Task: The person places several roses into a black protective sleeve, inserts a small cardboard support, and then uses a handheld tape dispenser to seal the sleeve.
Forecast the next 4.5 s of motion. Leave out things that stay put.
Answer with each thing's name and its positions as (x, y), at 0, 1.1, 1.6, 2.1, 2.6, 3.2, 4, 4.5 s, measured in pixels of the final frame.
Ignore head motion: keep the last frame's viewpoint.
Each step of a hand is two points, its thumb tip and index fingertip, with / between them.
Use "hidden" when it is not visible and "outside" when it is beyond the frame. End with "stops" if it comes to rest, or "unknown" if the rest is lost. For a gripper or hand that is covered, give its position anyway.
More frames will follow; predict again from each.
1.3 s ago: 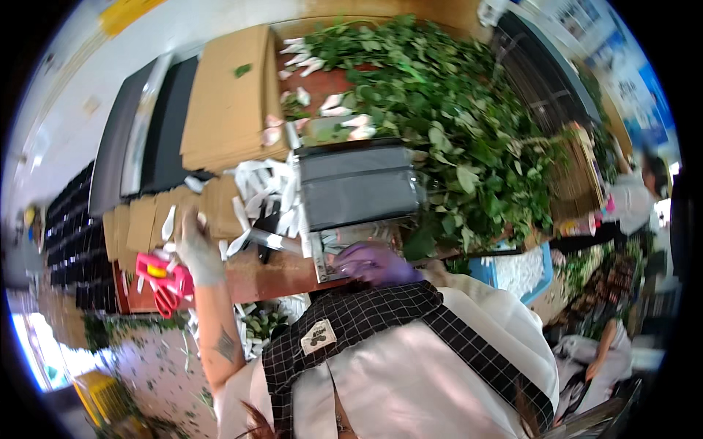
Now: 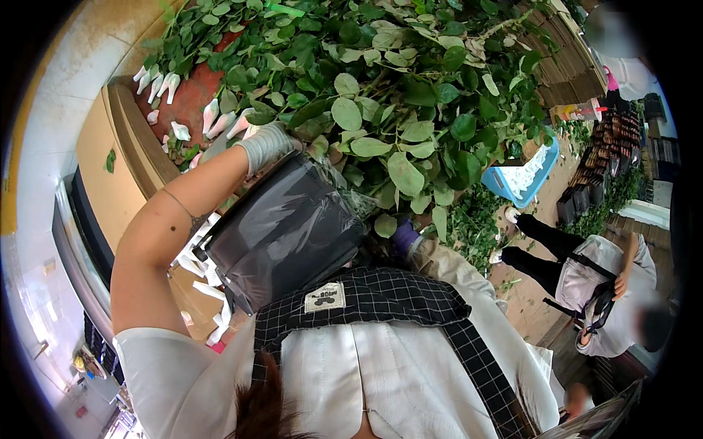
rose bouquet in black sleeve: (288, 232) (270, 238) (270, 238) (270, 238) (270, 238) (270, 238) (273, 241) (283, 203)
strip of clear tape: hidden hidden (214, 348) (218, 334) (258, 345) (271, 230) hidden hidden
left hand: (304, 149)/(300, 134) (177, 194)/(199, 163) (282, 385)/(276, 368) (301, 379)/(298, 365) (258, 357)/(255, 349) (249, 306)/(243, 295) (252, 260)/(262, 254) (243, 236)/(246, 228)
right hand: (369, 206)/(365, 206) (388, 247)/(386, 248) (215, 348)/(207, 339) (217, 335)/(216, 333) (233, 345)/(236, 342) (267, 215)/(271, 206) (272, 260)/(257, 233) (419, 187)/(386, 179)

